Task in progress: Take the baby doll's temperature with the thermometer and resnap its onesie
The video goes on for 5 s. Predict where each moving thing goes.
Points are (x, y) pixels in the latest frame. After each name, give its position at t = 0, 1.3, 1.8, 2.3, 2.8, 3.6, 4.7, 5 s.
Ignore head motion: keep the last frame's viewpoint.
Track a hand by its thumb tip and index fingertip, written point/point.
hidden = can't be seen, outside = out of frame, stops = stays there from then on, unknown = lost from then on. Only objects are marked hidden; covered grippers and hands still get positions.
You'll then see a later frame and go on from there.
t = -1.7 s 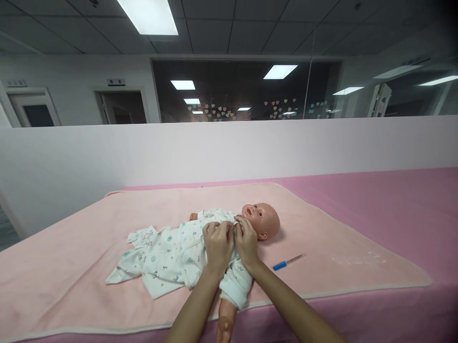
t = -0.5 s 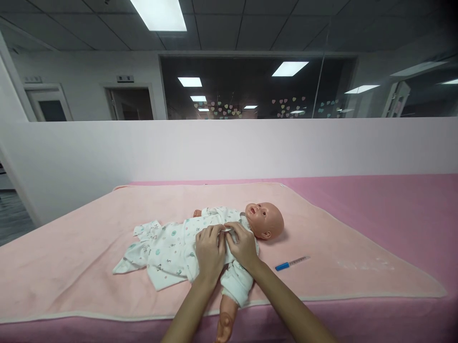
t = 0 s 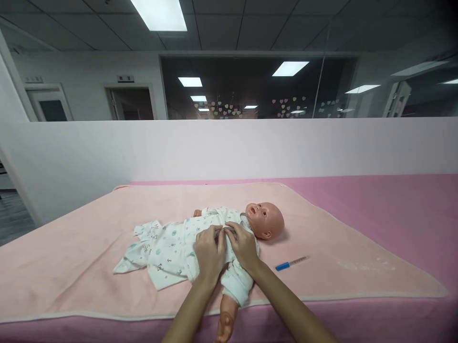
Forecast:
blue-tipped thermometer: (291, 263) (291, 263) (291, 263) (291, 263) (289, 263) (242, 212) hidden hidden
left hand: (222, 231)/(223, 231) (206, 242)/(211, 240) (205, 239)/(211, 239) (201, 239)/(208, 237) (235, 231)/(235, 222) (211, 194)/(216, 191) (215, 220)/(213, 220) (219, 208)/(213, 211)
right hand: (229, 230)/(224, 225) (229, 239)/(221, 232) (212, 242)/(207, 234) (220, 237)/(214, 232) (299, 254)/(291, 250) (257, 216)/(254, 218) (251, 217)/(247, 219) (268, 201)/(266, 203)

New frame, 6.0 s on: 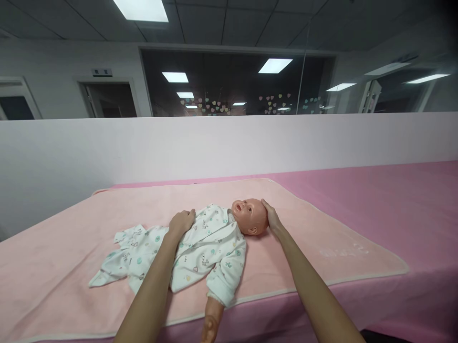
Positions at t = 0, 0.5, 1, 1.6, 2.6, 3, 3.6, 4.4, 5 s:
left hand: (194, 210)/(192, 220) (191, 217)/(193, 215) (191, 218)/(191, 222) (190, 220)/(192, 220) (190, 219)/(192, 216) (189, 219)/(191, 204) (189, 220)/(194, 211) (190, 218)/(194, 219) (190, 220)/(191, 217)
right hand: (262, 198)/(251, 202) (266, 200)/(262, 197) (263, 199)/(257, 200) (261, 200)/(254, 204) (273, 198)/(267, 195) (263, 199)/(250, 203) (263, 199)/(253, 202) (264, 200)/(260, 201) (262, 200)/(251, 204)

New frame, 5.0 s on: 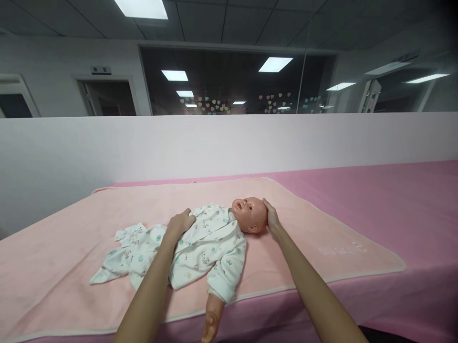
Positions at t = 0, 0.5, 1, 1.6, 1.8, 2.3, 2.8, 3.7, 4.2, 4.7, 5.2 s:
right hand: (263, 199)/(251, 203) (271, 197)/(264, 197) (262, 198)/(249, 202) (262, 199)/(251, 202) (262, 199)/(251, 202) (264, 198)/(257, 200) (264, 198)/(255, 201) (262, 198)/(252, 202) (262, 198)/(252, 202) (262, 198)/(253, 202) (263, 199)/(256, 202)

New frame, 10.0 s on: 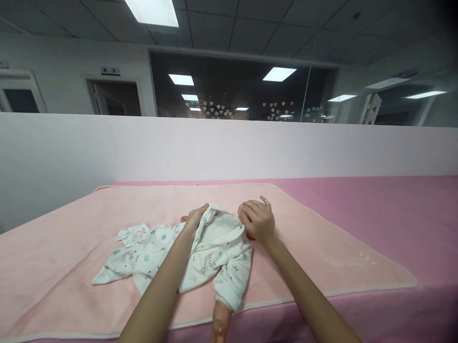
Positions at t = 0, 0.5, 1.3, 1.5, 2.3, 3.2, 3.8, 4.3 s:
blue-tipped thermometer: hidden hidden (223, 208) (223, 208) (275, 260) (279, 259) stops
right hand: (245, 211)/(241, 211) (227, 211)/(225, 214) (248, 214)/(243, 209) (247, 215)/(243, 209) (297, 261)/(291, 261) (237, 223)/(228, 220) (235, 222)/(231, 216) (234, 224)/(233, 213)

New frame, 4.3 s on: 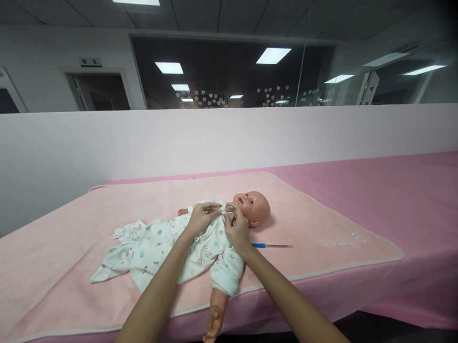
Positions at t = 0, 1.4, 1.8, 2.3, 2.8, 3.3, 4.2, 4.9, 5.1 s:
left hand: (223, 212)/(223, 207) (222, 213)/(223, 207) (222, 212)/(222, 207) (223, 212)/(222, 207) (216, 207)/(218, 209) (218, 233)/(219, 227) (217, 227)/(218, 224) (217, 231)/(217, 222) (216, 232)/(217, 224)
right hand: (228, 216)/(226, 205) (228, 215)/(225, 215) (227, 212)/(224, 210) (226, 213)/(221, 210) (219, 225)/(208, 218) (221, 226)/(215, 226) (220, 224)/(215, 223) stops

